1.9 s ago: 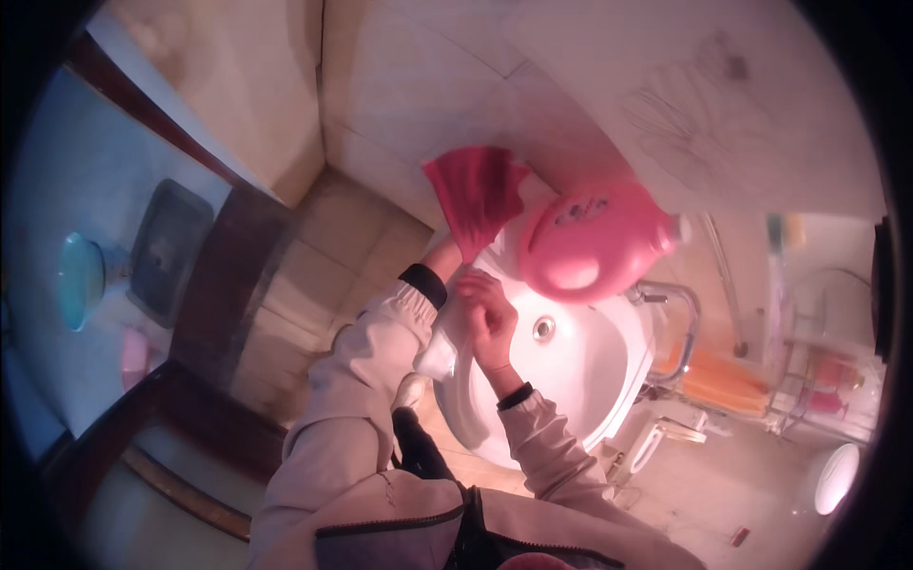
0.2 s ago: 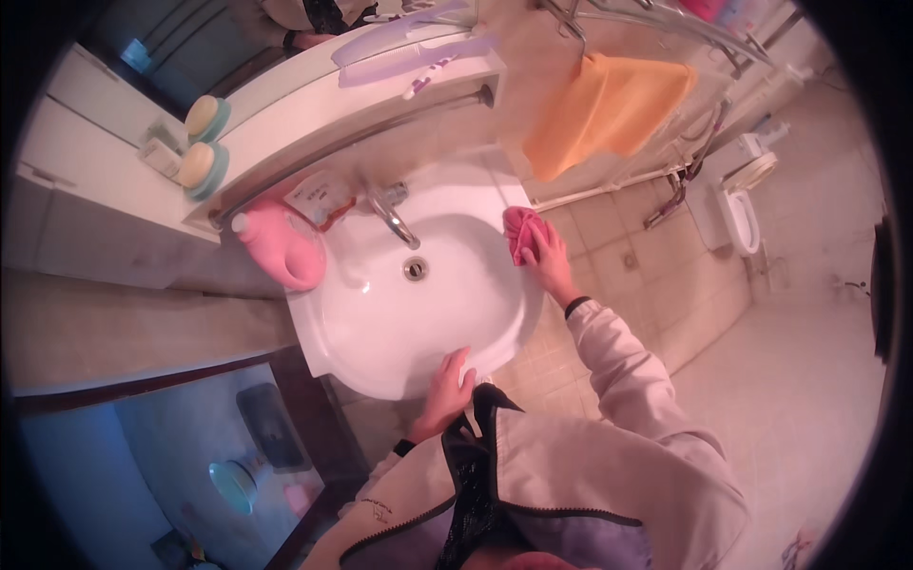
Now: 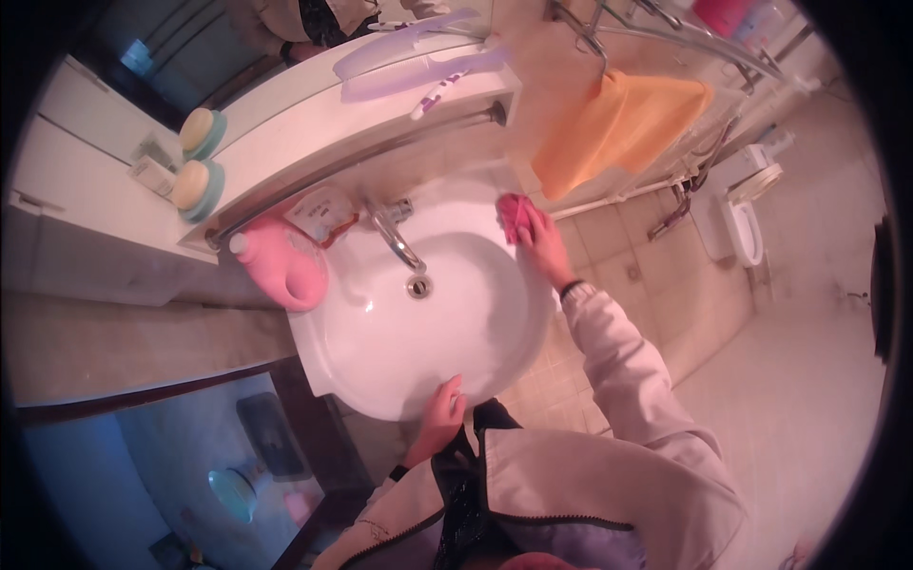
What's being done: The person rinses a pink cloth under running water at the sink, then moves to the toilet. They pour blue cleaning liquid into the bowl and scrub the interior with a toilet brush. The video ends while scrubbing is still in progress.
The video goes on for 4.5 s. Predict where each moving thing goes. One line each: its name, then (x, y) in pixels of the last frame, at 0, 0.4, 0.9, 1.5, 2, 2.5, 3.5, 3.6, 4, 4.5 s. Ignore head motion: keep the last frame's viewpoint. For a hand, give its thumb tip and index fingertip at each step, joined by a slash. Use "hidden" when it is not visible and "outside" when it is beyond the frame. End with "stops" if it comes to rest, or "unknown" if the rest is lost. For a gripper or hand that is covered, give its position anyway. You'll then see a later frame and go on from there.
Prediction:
pink cloth: (514, 217) (506, 197) (524, 346) (393, 407) (405, 374) (446, 323) (376, 231) (388, 246) (368, 215) (384, 212)
left hand: (461, 395)/(460, 377) (453, 387)/(452, 371) (453, 386)/(455, 373) (338, 419)/(337, 408) (396, 358)/(425, 342) (443, 355)/(445, 318) (382, 251)/(376, 236) (402, 268)/(393, 250) (360, 224)/(349, 204) (354, 191)/(360, 182)
right hand: (521, 230)/(528, 205) (513, 213)/(519, 190) (527, 369)/(526, 351) (409, 424)/(392, 419) (419, 395)/(416, 370) (454, 351)/(441, 335) (383, 216)/(376, 205) (395, 235)/(386, 218) (376, 198)/(368, 187) (379, 185)/(375, 191)

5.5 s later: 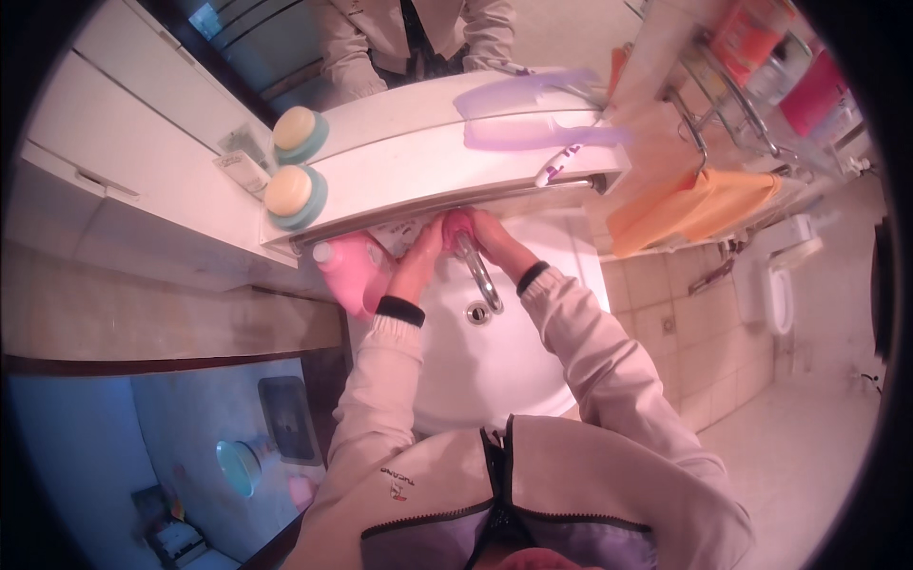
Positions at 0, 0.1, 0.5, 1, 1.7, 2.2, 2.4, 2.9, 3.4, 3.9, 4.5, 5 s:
pink cloth: (456, 228) (456, 227) (486, 295) (456, 227) (480, 287) (453, 221) (449, 231) (492, 287) (504, 288) (444, 245) (474, 249) (477, 249)
left hand: (438, 208)/(457, 219) (443, 209)/(459, 220) (480, 302)/(477, 278) (441, 213)/(454, 222) (478, 287)/(460, 257) (440, 212)/(449, 222) (445, 222)/(459, 235) (489, 294)/(467, 261) (494, 283)/(486, 251) (459, 256)/(475, 241) (442, 243)/(440, 245) (445, 258)/(427, 238)
right hand: (457, 210)/(445, 219) (454, 215)/(442, 224) (494, 294)/(489, 268) (449, 211)/(447, 228) (496, 284)/(491, 261) (457, 208)/(445, 223) (455, 216)/(445, 228) (511, 273)/(493, 278) (501, 259)/(480, 262) (459, 240)/(451, 233) (492, 233)/(489, 235) (501, 240)/(496, 226)

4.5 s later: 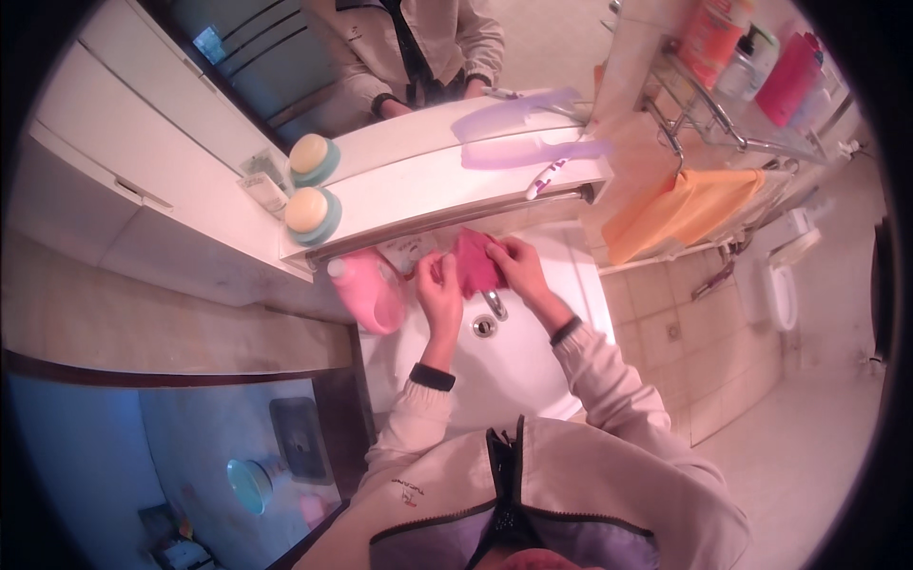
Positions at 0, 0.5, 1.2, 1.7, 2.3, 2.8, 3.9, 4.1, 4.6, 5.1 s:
pink cloth: (476, 262) (478, 262) (479, 268) (433, 427) (419, 387) (495, 408) (491, 263) (492, 260) (481, 270) (479, 280)
left hand: (447, 258)/(445, 259) (450, 271)/(432, 253) (469, 289)/(463, 277) (383, 356)/(388, 341) (318, 370)/(317, 354) (508, 439)/(500, 381) (458, 266)/(454, 253) (465, 275)/(461, 255) (474, 293)/(477, 266) (596, 413)/(602, 404)
right hand: (492, 247)/(490, 249) (501, 252)/(496, 240) (507, 276)/(506, 266) (458, 473)/(453, 459) (545, 409)/(543, 401) (486, 446)/(475, 426) (539, 255)/(535, 246) (532, 264)/(528, 256) (557, 341)/(552, 338) (605, 469)/(600, 472)

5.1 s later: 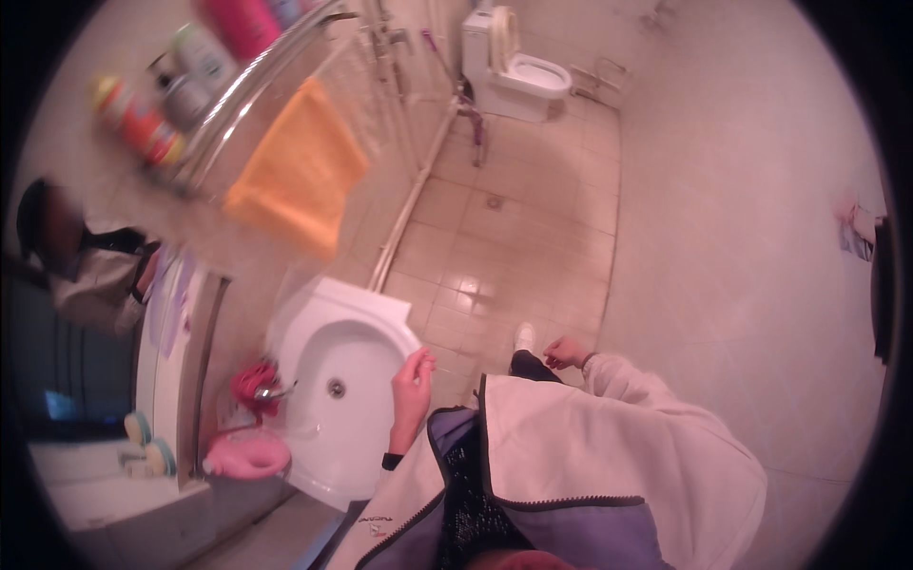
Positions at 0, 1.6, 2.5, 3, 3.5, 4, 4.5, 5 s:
white toilet cleaner bottle: outside outside outside outside outside (574, 4) (568, 7) (554, 12)
left hand: (426, 362)/(426, 349) (554, 49)/(546, 43) outside outside (563, 8)/outside (577, 21)/(564, 10) (571, 23)/(560, 13) (565, 17)/(549, 14)
right hand: (546, 351)/(546, 358) (636, 161)/(636, 164) (616, 88)/(614, 92) (575, 15)/(573, 18) outside outside/(584, 0) outside/(581, 1) (575, 5)/(568, 2)

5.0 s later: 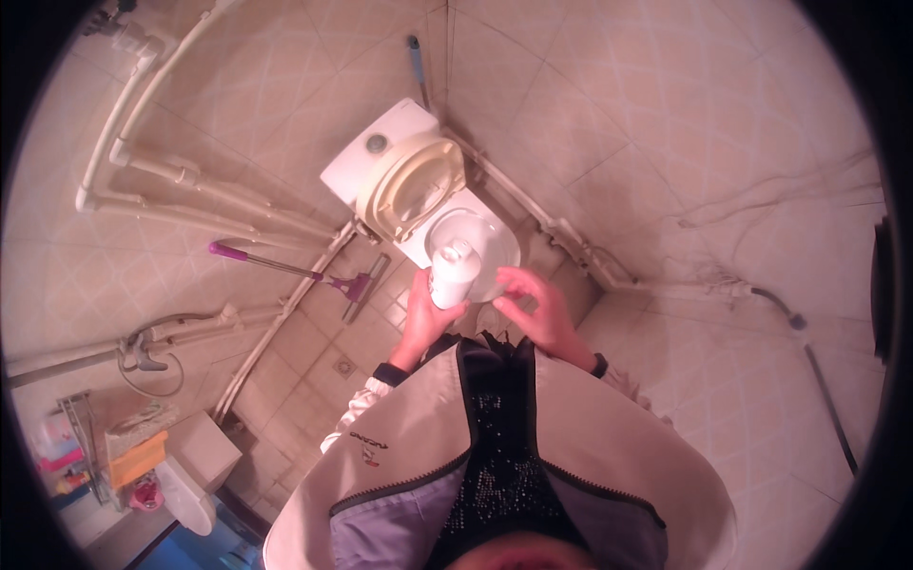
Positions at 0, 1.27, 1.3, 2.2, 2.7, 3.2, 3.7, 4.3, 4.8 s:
white toilet cleaner bottle: (452, 275) (466, 283) (463, 281) (488, 310) (467, 297) (475, 315) (478, 286) (507, 268) (504, 269)
left hand: (467, 302)/(442, 270) (467, 281)/(461, 297) (466, 278)/(460, 293) (500, 296)/(490, 303) (469, 295)/(458, 304) (480, 306)/(473, 316) (483, 289)/(479, 290) (514, 291)/(483, 261) (507, 291)/(478, 254)
right hand: (494, 311)/(499, 272) (466, 297)/(467, 300) (465, 294)/(466, 298) (486, 311)/(483, 318) (465, 302)/(462, 311) (472, 323)/(471, 326) (478, 326)/(490, 299) (506, 289)/(522, 235) (521, 238)/(503, 227)

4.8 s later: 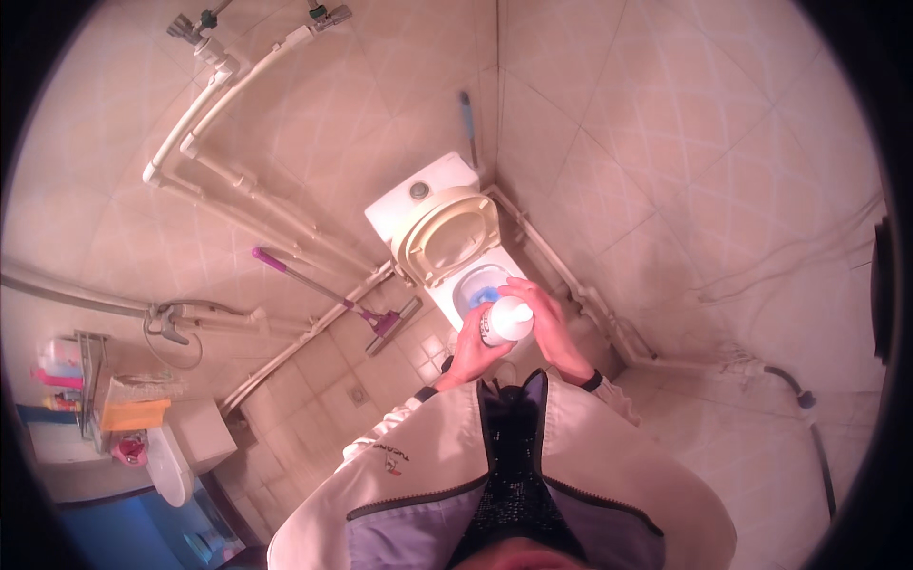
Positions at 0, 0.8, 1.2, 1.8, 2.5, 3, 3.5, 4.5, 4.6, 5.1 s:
white toilet cleaner bottle: (506, 321) (407, 151) (426, 135) (435, 149) stops
blue-handled toilet brush: (469, 128) (469, 128) (469, 128) (469, 128) (471, 128) (474, 128) (529, 160) (501, 337) (498, 334) (500, 350)
left hand: (512, 344)/(490, 305) (431, 169)/(407, 151) (444, 148)/(427, 138) (443, 170)/(413, 149) (394, 301)/(387, 282) (407, 296)/(403, 282) (463, 284)/(470, 281) (515, 352)/(518, 363) (510, 349)/(514, 360) (516, 373)/(521, 379)
right hand: (525, 293)/(511, 281) (506, 206)/(498, 197) (509, 253)/(508, 243) (492, 206)/(487, 210) (467, 114)/(475, 112) (472, 112)/(481, 112) (549, 171)/(557, 172) (512, 352)/(507, 358) (508, 349)/(503, 354) (520, 369)/(516, 379)

